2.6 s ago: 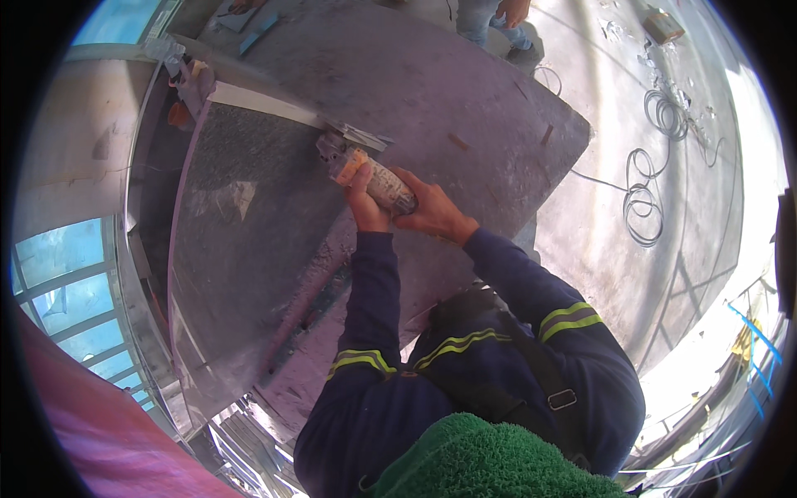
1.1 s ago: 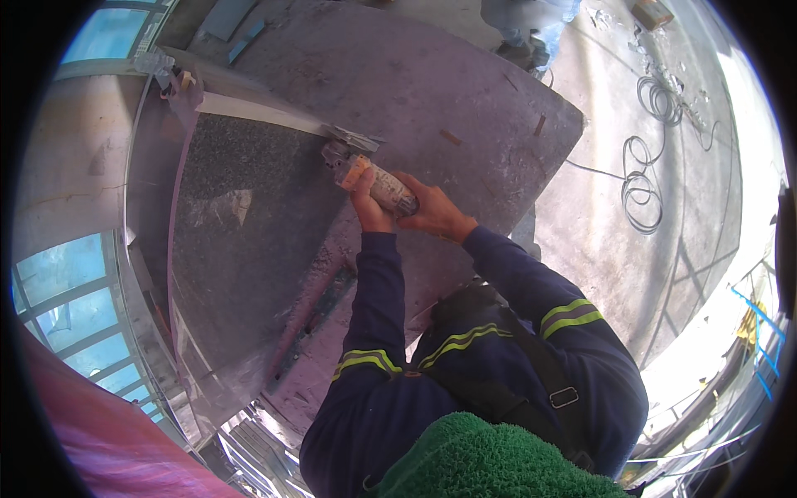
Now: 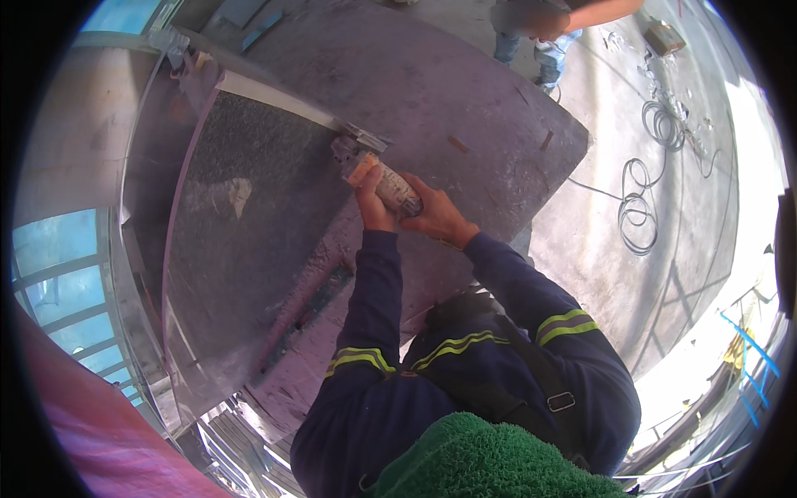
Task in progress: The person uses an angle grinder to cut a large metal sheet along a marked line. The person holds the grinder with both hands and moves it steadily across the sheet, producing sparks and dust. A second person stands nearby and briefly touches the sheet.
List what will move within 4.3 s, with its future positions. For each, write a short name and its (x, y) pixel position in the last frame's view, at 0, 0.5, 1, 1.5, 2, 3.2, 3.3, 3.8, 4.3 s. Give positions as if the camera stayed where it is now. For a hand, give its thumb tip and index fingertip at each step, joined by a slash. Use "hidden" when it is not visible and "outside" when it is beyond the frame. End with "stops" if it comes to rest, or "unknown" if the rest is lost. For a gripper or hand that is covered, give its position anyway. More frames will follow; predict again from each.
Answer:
left hand: (373, 170)/(372, 161) (372, 170)/(374, 163) (376, 171)/(375, 160) (378, 169)/(380, 160) (379, 169)/(386, 166) stops

